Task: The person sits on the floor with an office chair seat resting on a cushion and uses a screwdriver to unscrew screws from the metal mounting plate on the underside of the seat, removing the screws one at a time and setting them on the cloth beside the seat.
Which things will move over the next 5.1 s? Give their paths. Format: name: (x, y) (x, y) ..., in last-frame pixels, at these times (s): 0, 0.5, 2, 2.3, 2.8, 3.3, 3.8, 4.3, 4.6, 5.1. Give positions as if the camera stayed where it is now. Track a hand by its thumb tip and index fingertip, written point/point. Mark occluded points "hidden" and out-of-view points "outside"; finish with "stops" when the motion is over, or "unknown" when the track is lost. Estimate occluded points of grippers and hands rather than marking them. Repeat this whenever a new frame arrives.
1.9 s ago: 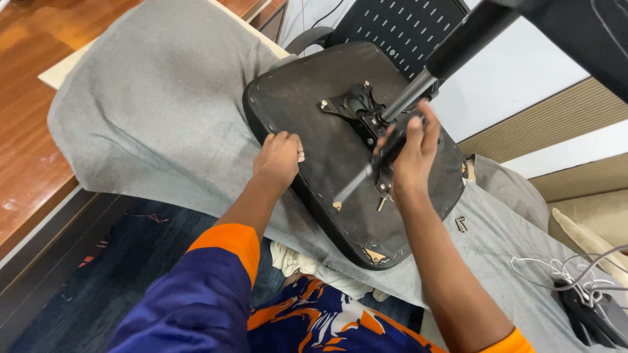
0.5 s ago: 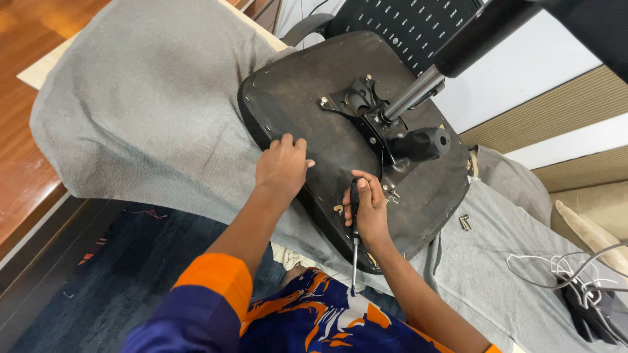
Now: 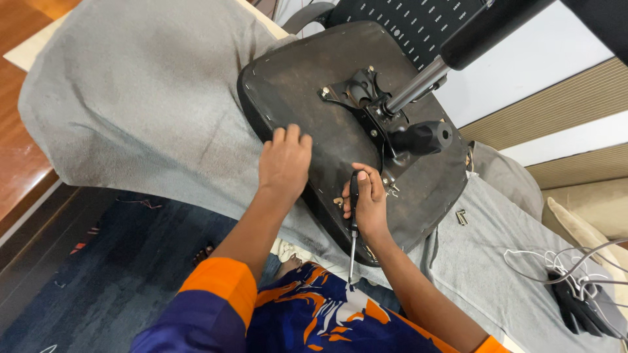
black-handled screwdriver: (354, 222) (354, 225) (352, 222) (353, 222) (353, 221) (356, 118) (339, 116) (327, 113) stops
left hand: (298, 159)/(303, 147) (307, 150)/(298, 138) (298, 156)/(302, 139) (306, 150)/(302, 140) (307, 158)/(307, 146) (300, 149)/(304, 143) (306, 148)/(304, 140) (302, 157)/(297, 136) (298, 167)/(290, 140) (299, 167)/(291, 140)
right hand: (362, 172)/(352, 167) (363, 172)/(351, 167) (360, 173)/(350, 168) (360, 173)/(349, 169) (363, 170)/(354, 165) (394, 94)/(405, 78) (357, 95)/(365, 74) (335, 102)/(350, 63) (325, 114)/(348, 68) (323, 123)/(359, 72)

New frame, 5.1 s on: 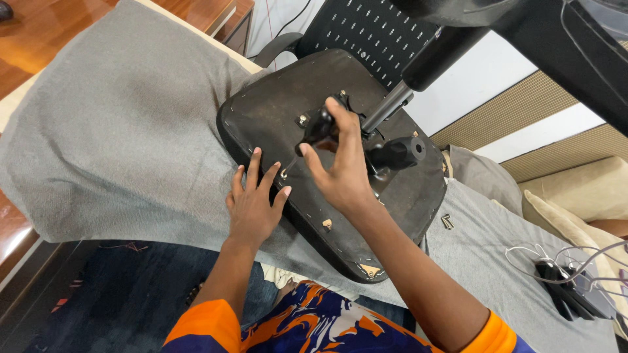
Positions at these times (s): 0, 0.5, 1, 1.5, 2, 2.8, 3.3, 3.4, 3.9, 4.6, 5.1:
black-handled screwdriver: (306, 143) (305, 146) (304, 149) (308, 143) (305, 147) (342, 149) (350, 224) (350, 225) (344, 228) stops
left hand: (288, 192)/(278, 167) (289, 190)/(277, 166) (289, 191)/(277, 166) (287, 189)/(277, 165) (287, 189)/(275, 165) (296, 184)/(289, 170) (292, 181)/(302, 172) (293, 179)/(300, 169) (291, 178)/(291, 166) (283, 180)/(293, 170) (288, 180)/(286, 161)
right hand: (306, 151)/(332, 103) (303, 152)/(333, 110) (298, 151)/(326, 113) (312, 147)/(337, 106) (302, 150)/(330, 111) (347, 148)/(392, 109) (346, 200)/(360, 173) (345, 201)/(358, 173) (336, 206)/(349, 176) stops

